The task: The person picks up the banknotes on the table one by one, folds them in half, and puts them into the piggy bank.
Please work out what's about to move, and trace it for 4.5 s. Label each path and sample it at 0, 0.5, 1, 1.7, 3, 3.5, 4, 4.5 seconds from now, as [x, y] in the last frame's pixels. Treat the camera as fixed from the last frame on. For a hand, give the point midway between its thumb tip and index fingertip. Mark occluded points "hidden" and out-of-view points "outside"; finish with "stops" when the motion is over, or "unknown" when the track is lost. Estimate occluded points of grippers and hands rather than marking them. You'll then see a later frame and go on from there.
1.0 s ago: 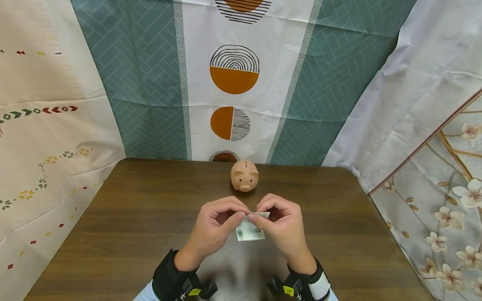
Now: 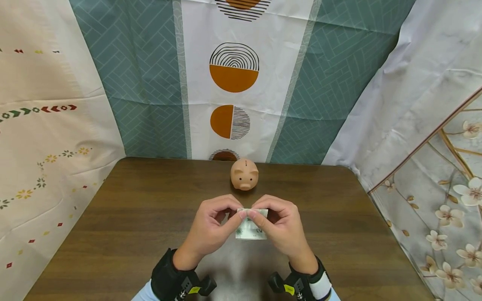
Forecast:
pale green banknote: [251, 225] [248, 224] [248, 221] [247, 219] [249, 204] [250, 210] stops
left hand: [242, 216] [240, 215] [239, 213] [238, 211] [232, 202] [234, 207] [233, 209] [237, 211]
right hand: [247, 216] [248, 215] [250, 212] [253, 210] [259, 203] [263, 205] [262, 208] [256, 210]

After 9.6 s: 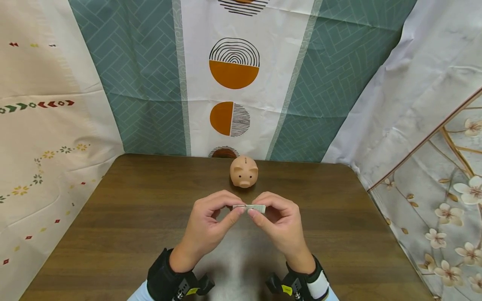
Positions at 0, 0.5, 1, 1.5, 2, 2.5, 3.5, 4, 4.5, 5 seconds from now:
right hand: [248, 213] [246, 213] [249, 213] [251, 211] [253, 209] [254, 203] [249, 204] [249, 207] [247, 212] [247, 213]

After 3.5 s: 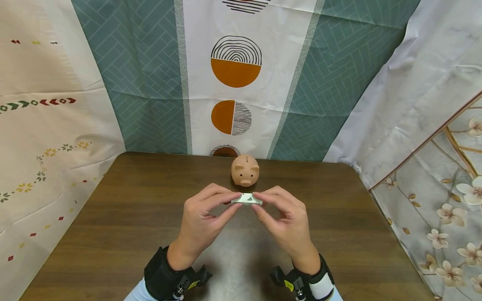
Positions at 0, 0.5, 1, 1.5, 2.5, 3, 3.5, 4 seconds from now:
left hand: [240, 201] [239, 203] [244, 210] [243, 210] [238, 208] [241, 207] [243, 210] [243, 212]

